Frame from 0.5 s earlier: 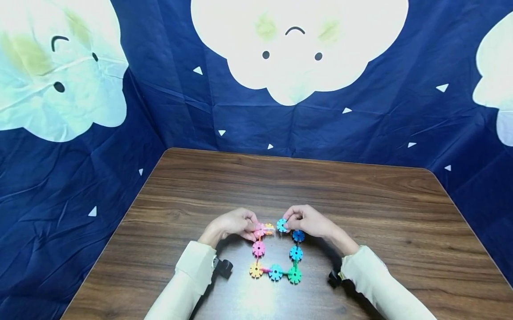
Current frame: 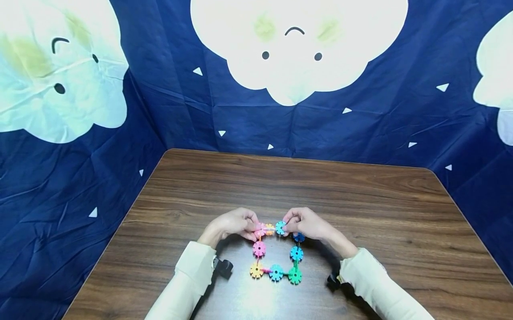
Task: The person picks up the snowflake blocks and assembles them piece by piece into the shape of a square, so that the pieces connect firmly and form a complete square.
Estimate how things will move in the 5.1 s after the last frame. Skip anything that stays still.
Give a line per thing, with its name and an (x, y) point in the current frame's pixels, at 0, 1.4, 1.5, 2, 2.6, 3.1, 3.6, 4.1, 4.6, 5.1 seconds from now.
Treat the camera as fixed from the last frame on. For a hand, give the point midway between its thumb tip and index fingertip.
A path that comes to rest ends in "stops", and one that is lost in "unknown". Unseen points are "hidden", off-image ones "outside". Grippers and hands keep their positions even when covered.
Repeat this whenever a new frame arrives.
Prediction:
light blue snowflake block: (281, 228) (279, 229) (279, 229) (273, 228) stops
orange snowflake block: (269, 229) (269, 229) (269, 229) (269, 229) (269, 229) (269, 229) (277, 222) (283, 222) (283, 228) (284, 229)

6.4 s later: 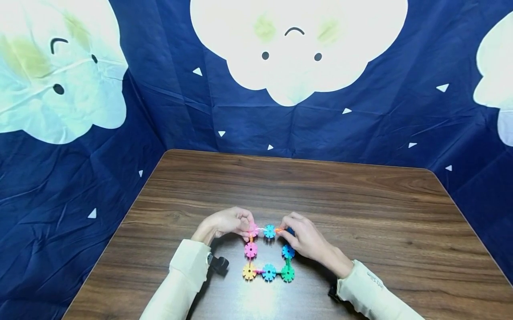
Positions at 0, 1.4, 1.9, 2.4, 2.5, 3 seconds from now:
right hand: (272, 234) (286, 234) stops

